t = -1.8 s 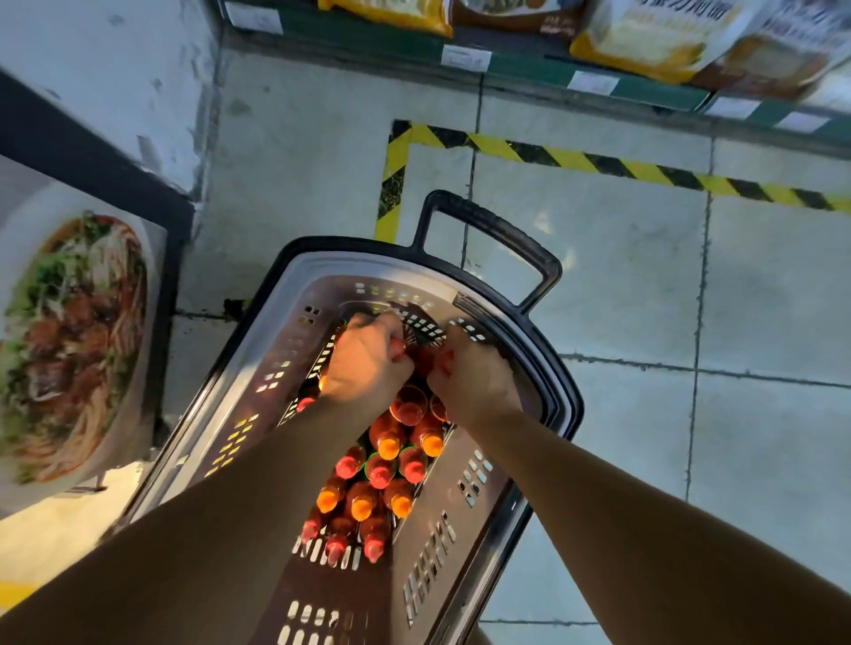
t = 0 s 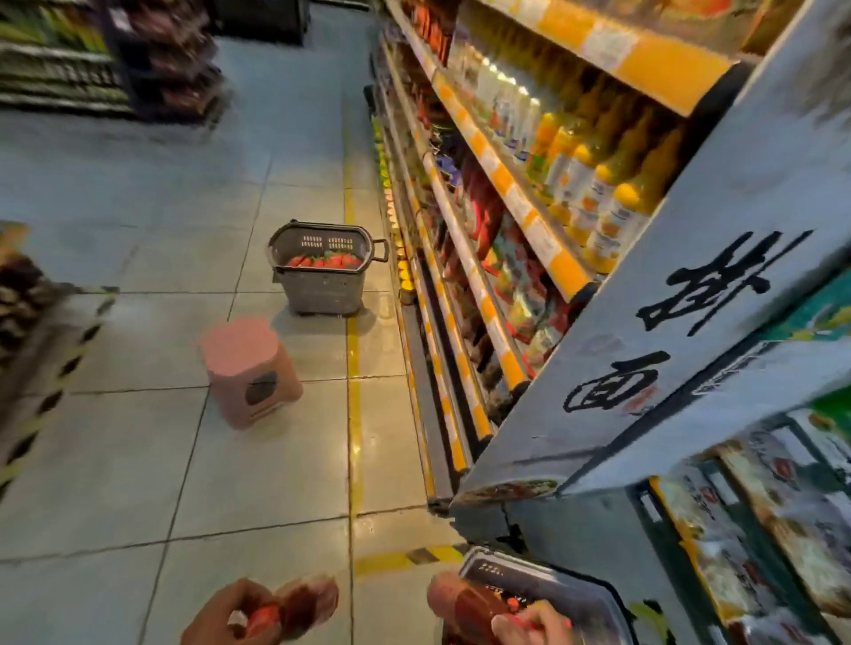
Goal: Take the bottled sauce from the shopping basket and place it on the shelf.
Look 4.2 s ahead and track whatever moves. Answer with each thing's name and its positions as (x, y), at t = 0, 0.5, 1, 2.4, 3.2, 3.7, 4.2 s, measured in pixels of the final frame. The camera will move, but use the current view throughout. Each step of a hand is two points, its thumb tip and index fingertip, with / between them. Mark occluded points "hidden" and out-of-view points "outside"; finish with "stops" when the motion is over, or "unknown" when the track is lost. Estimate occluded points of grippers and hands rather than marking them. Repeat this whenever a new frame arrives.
red sauce bottle with red cap: (295, 608) (152, 471) (283, 381) (429, 433) (454, 447) (441, 444) (441, 444)
red sauce bottle with red cap: hidden (320, 514) (365, 440) (438, 461) (450, 462) (442, 462) (442, 462)
left hand: (289, 611)/(279, 610) (144, 490)/(145, 468) (274, 391)/(277, 375) (421, 427)/(423, 428) (446, 441)/(452, 440) (389, 439)/(394, 438) (323, 397)/(333, 389)

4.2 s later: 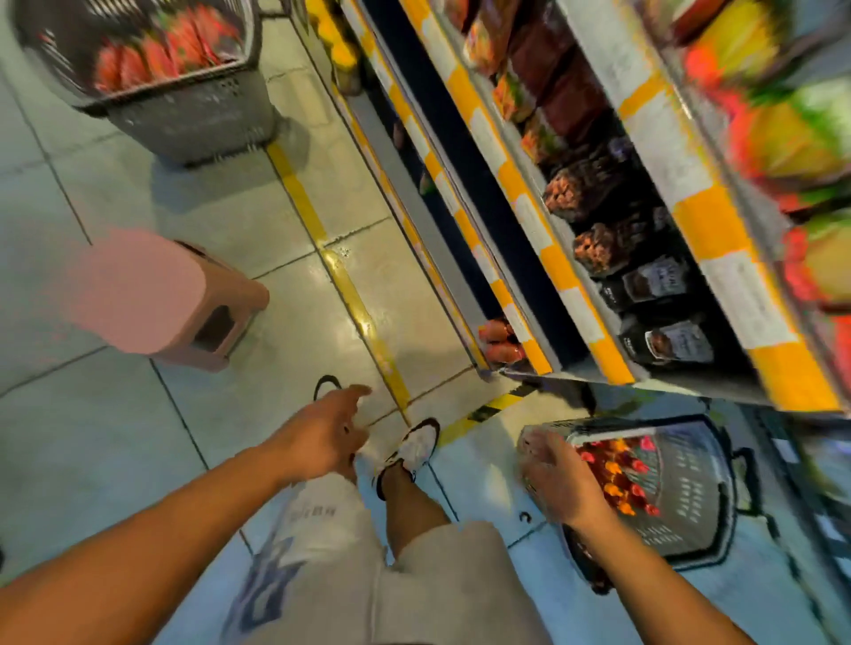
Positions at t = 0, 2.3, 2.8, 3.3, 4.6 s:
red-capped sauce bottle with orange label: hidden (651, 449) (651, 449) (657, 451) (762, 505)
red-capped sauce bottle with orange label: hidden (635, 464) (635, 464) (639, 466) (755, 532)
left hand: (368, 433)/(367, 393) (754, 561)/(731, 547) unknown
right hand: (517, 462)/(522, 443) outside (691, 521)/(682, 520) (657, 477)/(650, 474) (794, 568)/(799, 565)

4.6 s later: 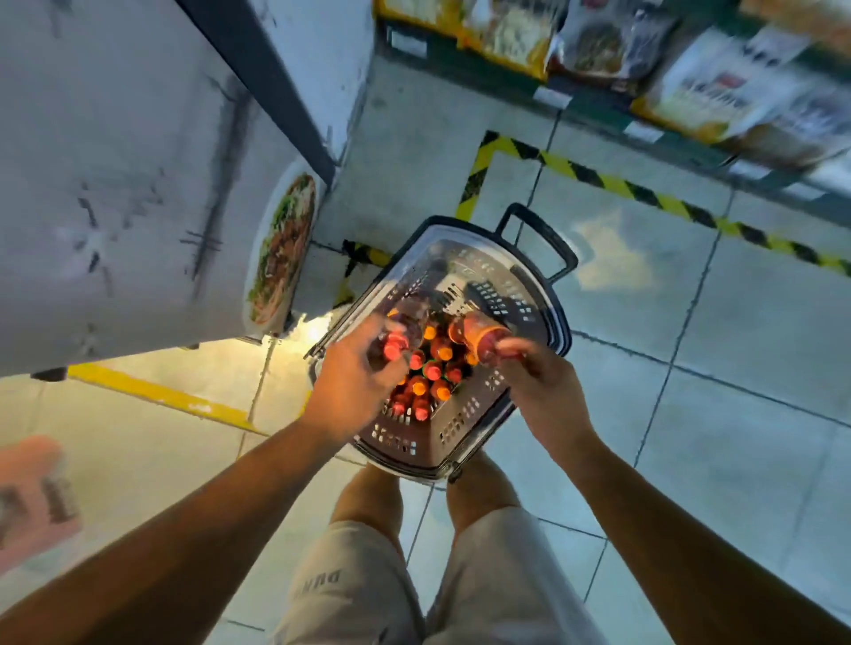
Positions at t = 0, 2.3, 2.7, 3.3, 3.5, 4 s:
red-capped sauce bottle with orange label: (404, 328) outside outside outside outside outside
red-capped sauce bottle with orange label: (481, 336) hidden outside outside outside (77, 396)
left hand: (408, 361)/(409, 342) outside outside outside outside outside

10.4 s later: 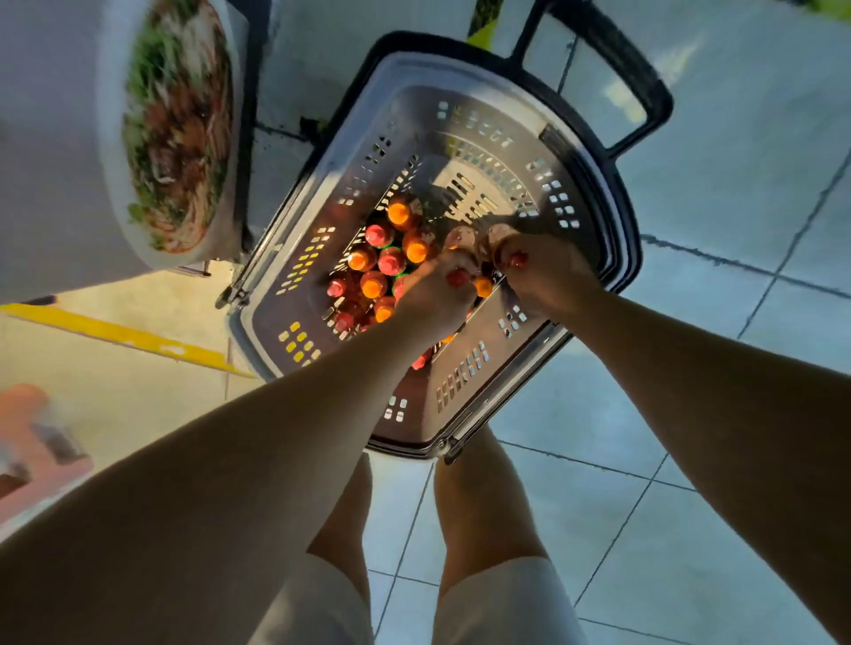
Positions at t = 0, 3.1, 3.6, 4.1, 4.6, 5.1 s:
red-capped sauce bottle with orange label: (460, 258) hidden outside outside outside outside
red-capped sauce bottle with orange label: (507, 247) hidden outside outside outside outside

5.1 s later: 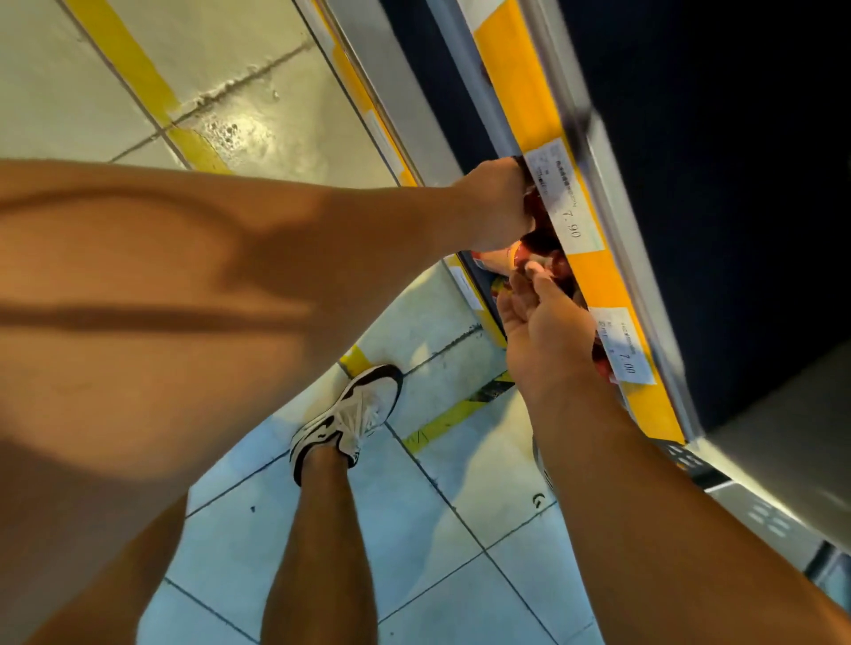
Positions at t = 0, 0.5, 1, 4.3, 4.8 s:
red-capped sauce bottle with orange label: (535, 213) (501, 203) (501, 203) hidden hidden
left hand: (527, 215)/(535, 196) (384, 306)/(394, 274) unknown
right hand: (534, 270)/(540, 269) (498, 398)/(506, 367) outside unknown

